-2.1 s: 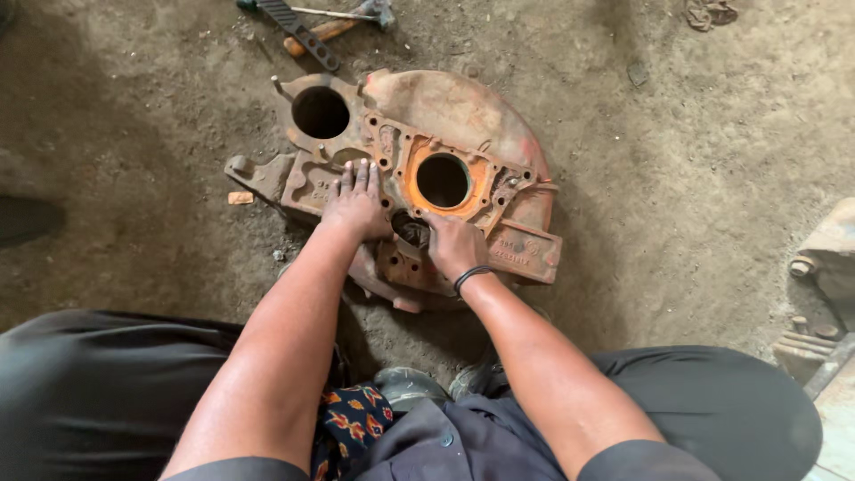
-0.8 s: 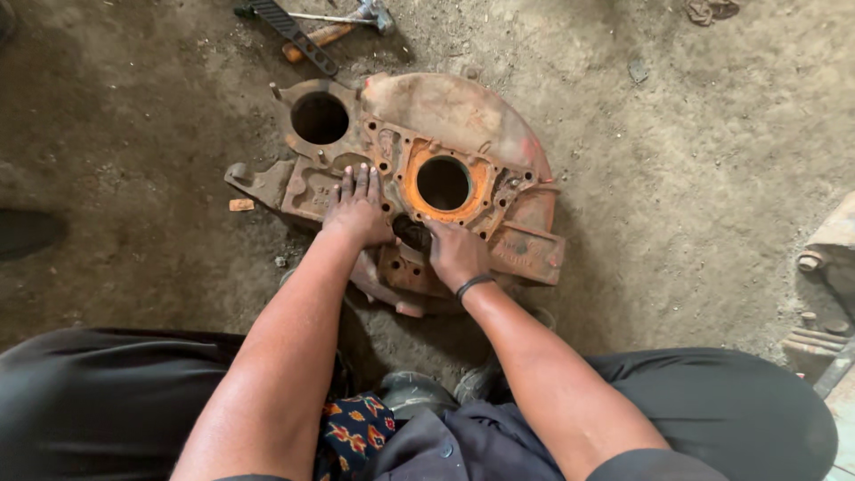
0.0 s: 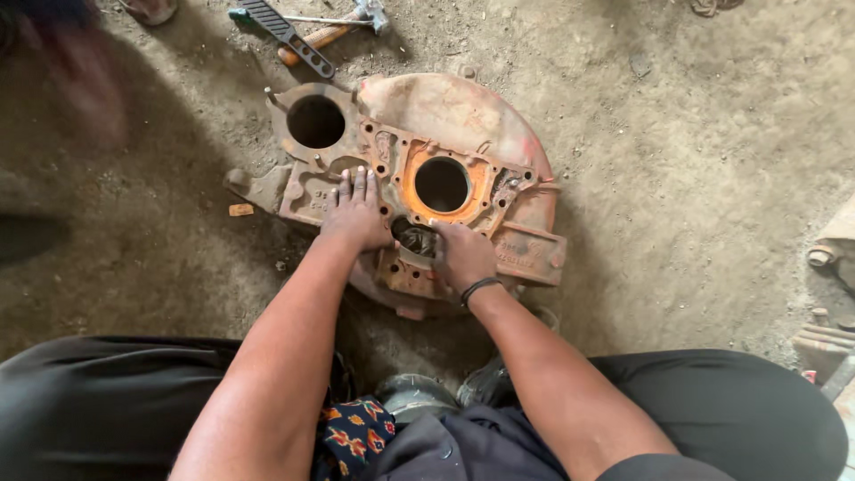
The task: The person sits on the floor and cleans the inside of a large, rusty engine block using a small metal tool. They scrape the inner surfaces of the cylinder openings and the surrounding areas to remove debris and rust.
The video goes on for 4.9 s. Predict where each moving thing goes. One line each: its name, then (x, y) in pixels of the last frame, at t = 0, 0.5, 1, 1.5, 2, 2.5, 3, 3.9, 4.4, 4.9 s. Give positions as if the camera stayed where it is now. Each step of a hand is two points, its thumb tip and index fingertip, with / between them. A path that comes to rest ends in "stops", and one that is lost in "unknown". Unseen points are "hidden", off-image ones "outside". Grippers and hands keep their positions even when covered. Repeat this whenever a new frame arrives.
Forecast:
small flat metal scraper blade: hidden (425, 222) (427, 225) (437, 223) (434, 219) (427, 215) (410, 218) (448, 199) (430, 210) (412, 221)
right hand: (438, 244)/(431, 225) (436, 226)/(430, 216) (430, 228)/(426, 220) (439, 227)/(433, 223) (432, 224)/(426, 219) (415, 223)/(422, 199) (428, 220)/(420, 216) (442, 207)/(456, 198) (437, 226)/(439, 224) (422, 220)/(425, 220)

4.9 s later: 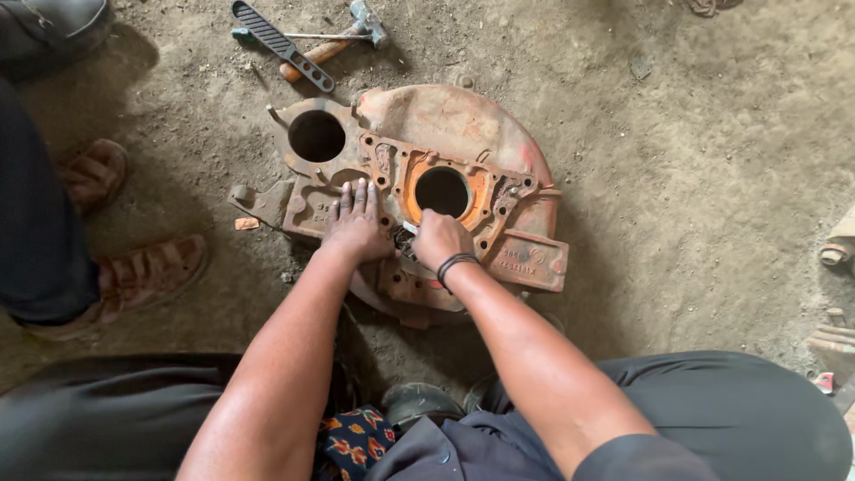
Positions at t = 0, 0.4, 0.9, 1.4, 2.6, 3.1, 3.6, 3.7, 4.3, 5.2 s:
small flat metal scraper blade: (413, 230) (409, 223) (422, 230) (426, 239) (411, 227) (422, 243) (412, 222) (424, 233) (415, 249) (406, 216)
left hand: (397, 253)/(367, 183) (392, 246)/(370, 183) (392, 250)/(368, 185) (392, 250)/(367, 183) (389, 246)/(364, 184) (391, 247)/(366, 184) (395, 232)/(370, 181) (393, 245)/(369, 184) (389, 234)/(371, 185) (394, 240)/(371, 185)
right hand: (422, 229)/(425, 229) (422, 224)/(424, 223) (431, 228)/(431, 229) (429, 234)/(426, 241) (411, 221)/(409, 229) (418, 231)/(419, 241) (416, 221)/(418, 224) (421, 225)/(420, 235) (410, 228)/(410, 239) (410, 205)/(410, 211)

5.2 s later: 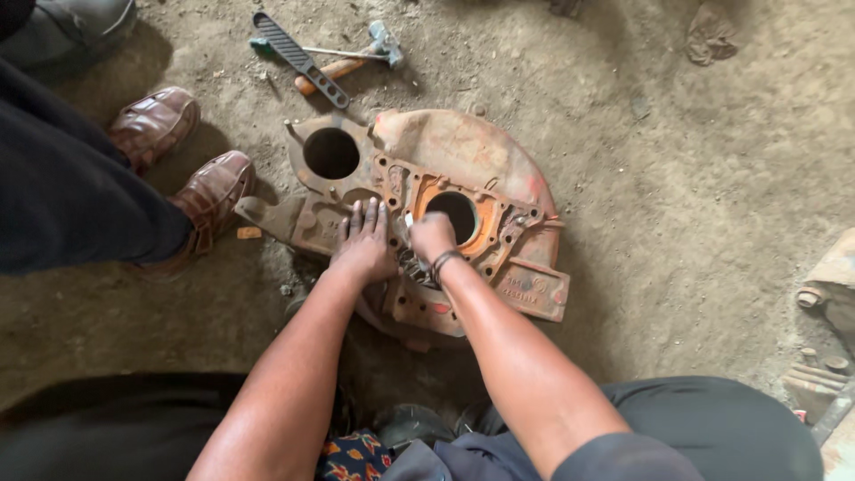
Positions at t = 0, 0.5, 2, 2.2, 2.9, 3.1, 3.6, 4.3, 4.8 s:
small flat metal scraper blade: (412, 230) (439, 240) (437, 248) (438, 247) (432, 233) (433, 233) (435, 238) (438, 251) (454, 280)
left hand: (400, 256)/(381, 198) (401, 264)/(379, 196) (402, 211)/(402, 210) (403, 216)/(402, 212) (401, 199)/(402, 202) (408, 202)/(408, 205) (412, 201)/(411, 208) (386, 207)/(391, 199) (396, 220)/(394, 225)
right hand: (416, 219)/(415, 225) (433, 218)/(431, 226) (432, 226)/(430, 231) (432, 224)/(431, 229) (429, 223)/(428, 229) (429, 223)/(428, 231) (432, 226)/(430, 231) (432, 229)/(429, 236) (443, 260)/(444, 268)

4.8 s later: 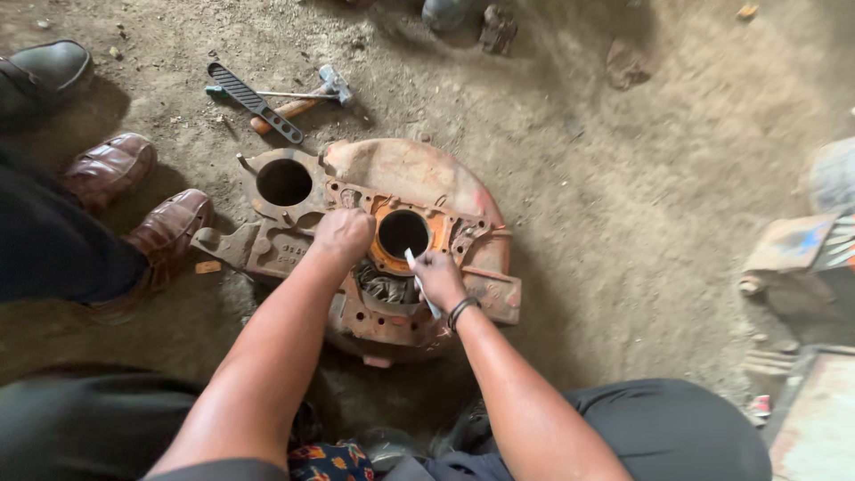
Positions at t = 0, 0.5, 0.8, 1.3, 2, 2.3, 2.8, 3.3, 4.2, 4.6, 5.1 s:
small flat metal scraper blade: (422, 282) (444, 298) (467, 286) (438, 288) (451, 269) (455, 262) (462, 252) (488, 271) hidden hidden hidden
left hand: (360, 230)/(360, 236) (389, 240)/(391, 242) (417, 252)/(418, 250) (425, 265)/(424, 259) (401, 249)/(395, 223) (409, 250)/(397, 230) (411, 246)/(403, 230) stops
right hand: (409, 264)/(411, 272) (436, 279)/(436, 282) (462, 268)/(462, 274) (432, 286)/(431, 270) (464, 251)/(465, 251) (461, 250)/(465, 251) (462, 248)/(463, 256) (483, 246)/(476, 248) (474, 246)/(472, 247) stops

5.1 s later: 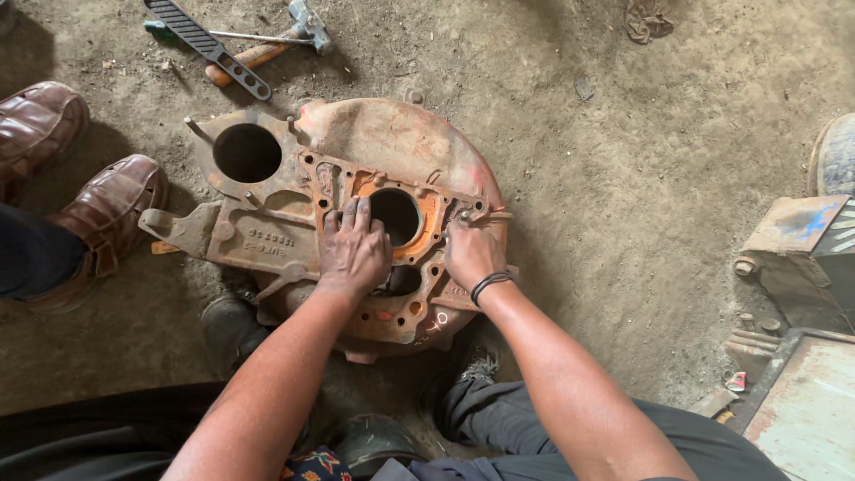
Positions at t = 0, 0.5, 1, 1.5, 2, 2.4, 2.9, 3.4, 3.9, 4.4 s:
small flat metal scraper blade: hidden hidden hidden hidden hidden (416, 230) (430, 235) (444, 239) (428, 231) hidden
right hand: (455, 238)/(456, 238) (452, 238)/(454, 239) (450, 234)/(450, 239) (450, 237)/(447, 236) (438, 235)/(443, 236) (430, 230)/(432, 237) (432, 238)/(440, 234) (442, 238)/(449, 235) (440, 231)/(440, 232) (449, 205)/(456, 199)

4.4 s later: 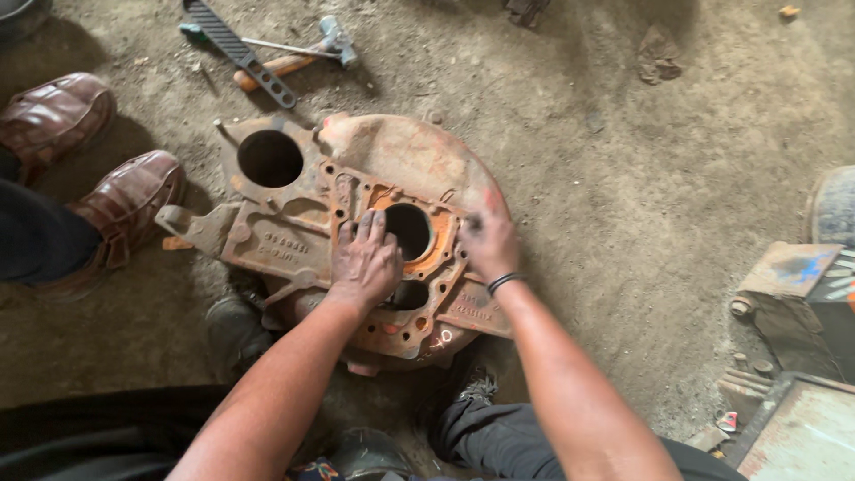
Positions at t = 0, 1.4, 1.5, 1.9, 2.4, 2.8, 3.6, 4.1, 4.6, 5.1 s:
small flat metal scraper blade: hidden hidden hidden (490, 214) (464, 221) (467, 220) (473, 219) (453, 238) (436, 254) (442, 238)
right hand: (460, 228)/(467, 222) (457, 213)/(470, 203) (457, 215)/(467, 209) (474, 215)/(469, 217) (470, 223)/(474, 225) (466, 202)/(460, 220) (476, 215)/(472, 217) (462, 227)/(465, 232) (450, 226)/(443, 226) (473, 209)/(477, 210)

